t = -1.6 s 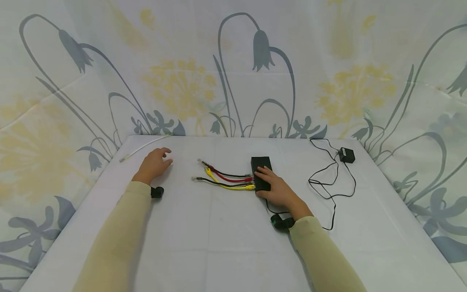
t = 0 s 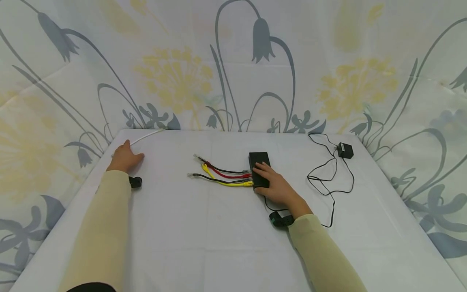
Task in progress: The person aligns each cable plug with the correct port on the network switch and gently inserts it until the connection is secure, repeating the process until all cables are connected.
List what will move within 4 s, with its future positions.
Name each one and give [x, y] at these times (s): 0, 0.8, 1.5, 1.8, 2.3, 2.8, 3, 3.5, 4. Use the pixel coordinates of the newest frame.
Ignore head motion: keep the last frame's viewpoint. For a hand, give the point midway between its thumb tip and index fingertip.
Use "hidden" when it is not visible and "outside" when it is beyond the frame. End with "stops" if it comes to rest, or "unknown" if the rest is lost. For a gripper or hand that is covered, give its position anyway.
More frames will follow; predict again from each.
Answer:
white ethernet cable: [137, 140] [142, 155] [143, 156] [143, 157] [143, 157] [145, 154] [147, 155] [155, 155] [164, 152]
left hand: [138, 147] [140, 150] [157, 155] [167, 157] [171, 158] [173, 156] [175, 156] [183, 150] [190, 148]

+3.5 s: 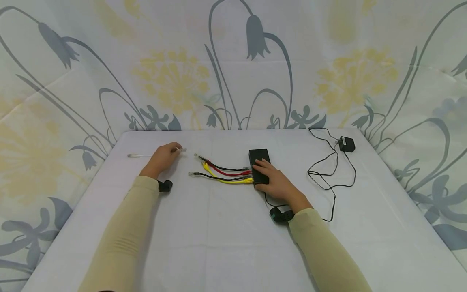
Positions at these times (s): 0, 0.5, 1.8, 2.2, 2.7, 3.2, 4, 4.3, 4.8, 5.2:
white ethernet cable: [155, 155] [163, 153] [182, 151] [187, 149] [194, 149] [201, 151] [210, 155] [212, 157] [214, 158] [217, 159]
left hand: [183, 150] [190, 148] [210, 148] [215, 148] [221, 149] [226, 150] [236, 154] [238, 156] [240, 158] [243, 160]

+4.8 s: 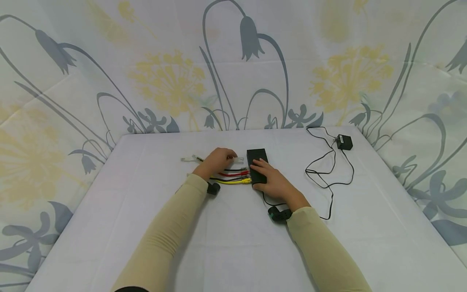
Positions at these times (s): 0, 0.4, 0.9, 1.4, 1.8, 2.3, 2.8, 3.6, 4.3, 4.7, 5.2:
white ethernet cable: [212, 159] [214, 160] [217, 160] [218, 161] stops

